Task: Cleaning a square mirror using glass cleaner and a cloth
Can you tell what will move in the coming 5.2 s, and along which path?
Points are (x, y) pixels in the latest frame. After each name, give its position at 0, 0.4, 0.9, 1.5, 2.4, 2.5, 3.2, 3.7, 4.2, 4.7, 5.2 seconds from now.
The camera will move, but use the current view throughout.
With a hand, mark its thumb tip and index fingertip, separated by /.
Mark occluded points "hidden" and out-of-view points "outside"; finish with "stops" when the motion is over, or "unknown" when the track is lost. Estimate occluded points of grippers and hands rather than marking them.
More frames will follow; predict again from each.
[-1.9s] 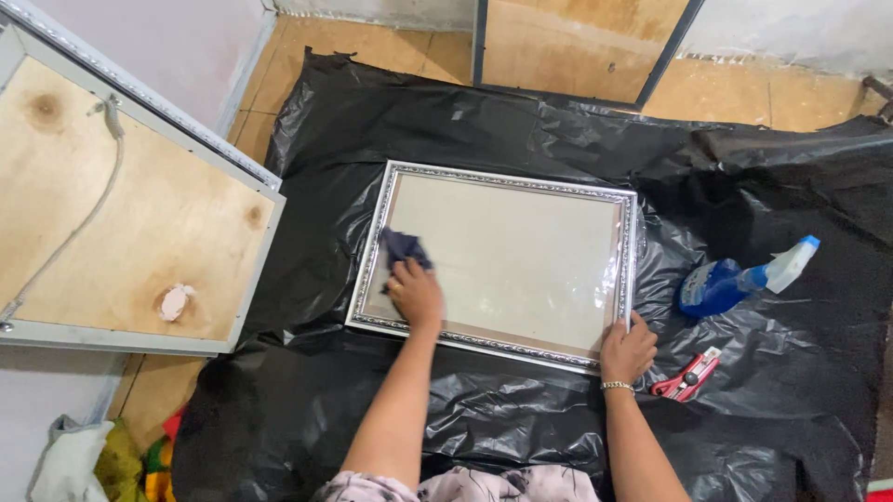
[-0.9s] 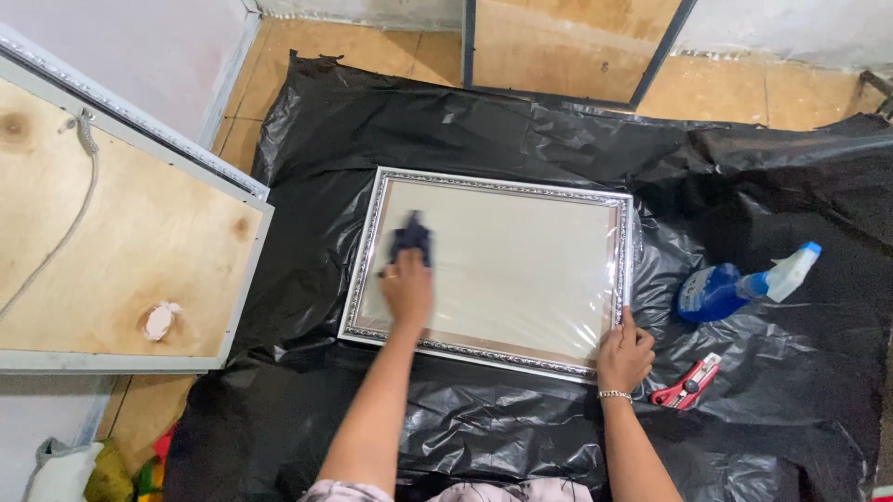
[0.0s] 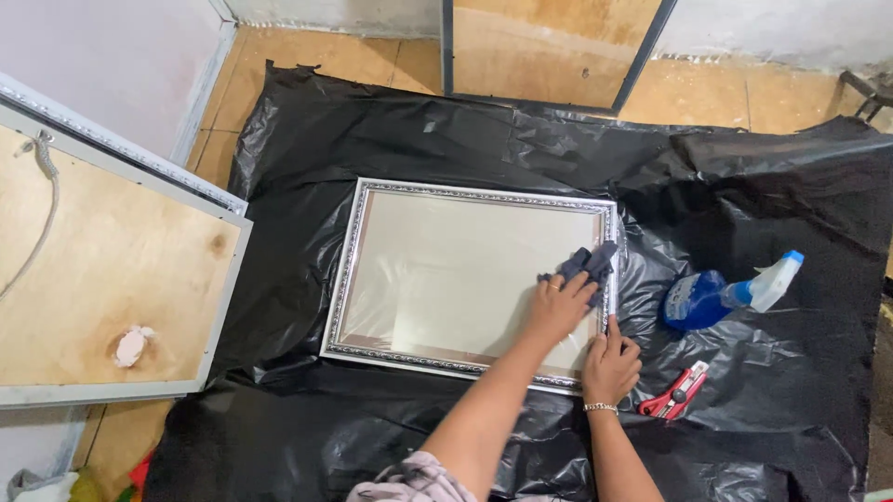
dark navy cloth: (586, 269) (393, 230) (364, 288) (329, 312) (331, 313) (331, 313) (331, 313) (331, 313) (331, 313) (331, 313) (328, 298)
blue glass cleaner spray bottle: (716, 297) (716, 297) (716, 297) (626, 361) (581, 377) (612, 367) (706, 317) stops
left hand: (584, 305)/(594, 284) (406, 255)/(402, 237) (362, 299)/(362, 288) (318, 306)/(310, 299) (509, 451)/(512, 438) (528, 479)/(531, 461) outside outside outside (489, 318)/(497, 315) (349, 330)/(346, 320)
right hand: (602, 335)/(611, 316) (606, 337)/(614, 320) (711, 290)/(789, 291) (638, 305)/(667, 300) (557, 320)/(568, 310) (604, 312)/(619, 298) (725, 353)/(776, 341) (630, 375)/(640, 344) (521, 439)/(510, 425) (485, 467)/(476, 447) (512, 417)/(507, 395)

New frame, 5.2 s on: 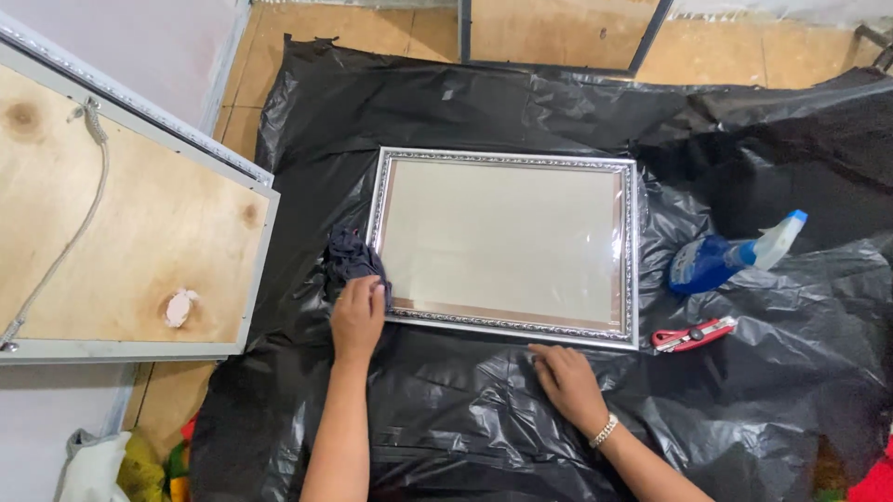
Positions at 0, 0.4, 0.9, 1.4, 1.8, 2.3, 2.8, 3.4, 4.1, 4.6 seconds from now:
dark navy cloth: (354, 265) (367, 272) (345, 252) (488, 211) (561, 253) (401, 233) (599, 277) (405, 268) (576, 290) (376, 226)
left hand: (379, 290)/(376, 280) (364, 235)/(354, 229) (371, 278)/(363, 251) (508, 247)/(503, 217) (549, 290)/(560, 269) (424, 263)/(419, 248) (597, 319)/(603, 309) (386, 302)/(394, 288) (588, 319)/(601, 313) (393, 257)/(385, 235)
right hand: (537, 368)/(531, 348) (604, 301)/(589, 294) (622, 297)/(631, 275) stops

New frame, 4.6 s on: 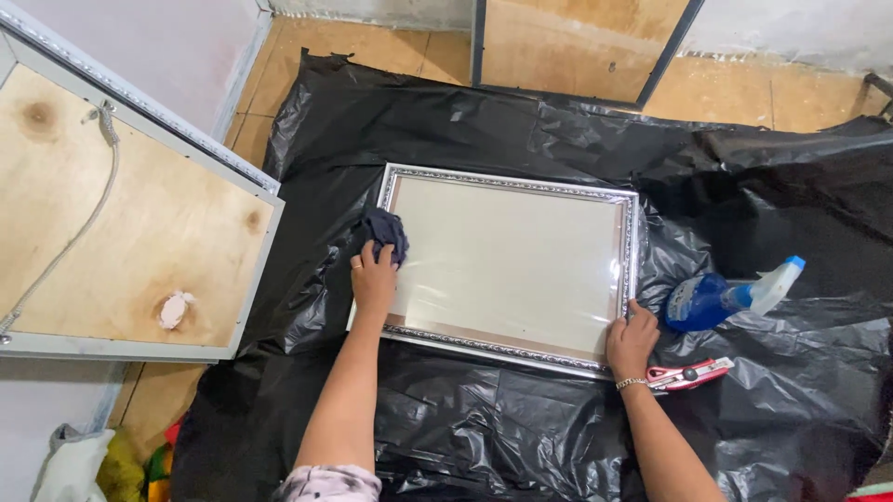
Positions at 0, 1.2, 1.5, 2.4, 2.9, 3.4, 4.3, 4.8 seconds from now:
dark navy cloth: (382, 236) (389, 216) (468, 213) (414, 187) (535, 197) (576, 196) (568, 235) (533, 254)
left hand: (397, 267)/(391, 245) (403, 246)/(396, 224) (476, 233)/(481, 228) (417, 214)/(413, 202) (538, 218)/(539, 210) (562, 218)/(564, 203) (565, 275)/(570, 256) (520, 281)/(526, 271)

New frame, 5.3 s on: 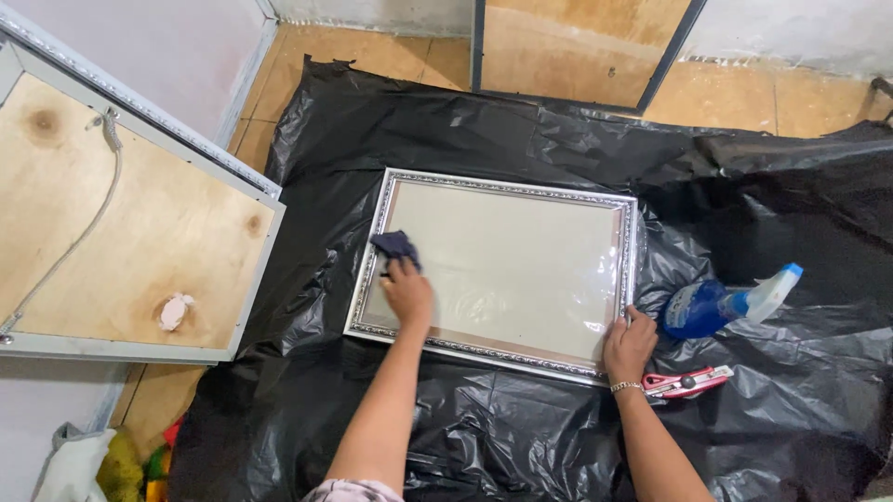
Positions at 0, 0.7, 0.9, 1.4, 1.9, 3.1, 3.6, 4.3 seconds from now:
dark navy cloth: (396, 250) (603, 297) (540, 281) (398, 263) (576, 330) (461, 305) (584, 328) (603, 230)
left hand: (418, 280)/(407, 260) (580, 326)/(595, 314) (514, 311)/(533, 294) (397, 297)/(401, 279) (587, 364)/(602, 347) (446, 329)/(459, 320) (582, 355)/(598, 348) (608, 244)/(616, 229)

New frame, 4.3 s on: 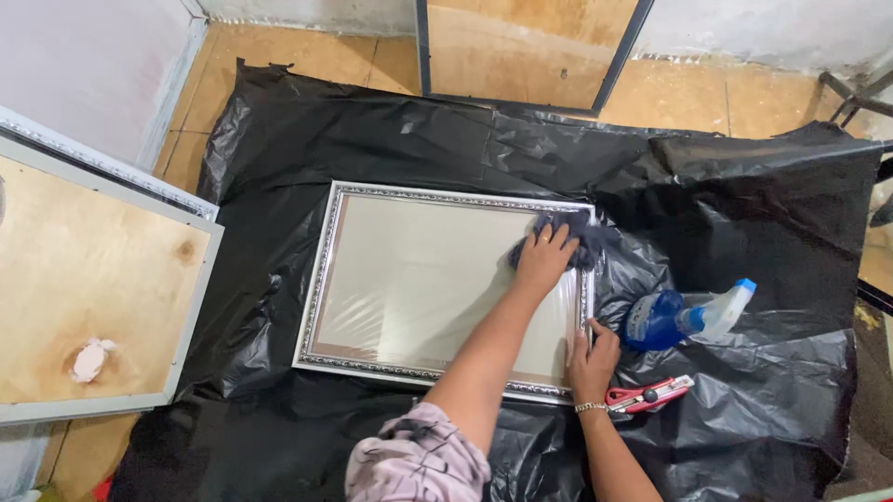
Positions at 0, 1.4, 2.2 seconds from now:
dark navy cloth: (562, 240) (533, 265) (333, 274)
left hand: (569, 255)/(576, 239) (539, 296)/(536, 279) (349, 307)/(337, 284)

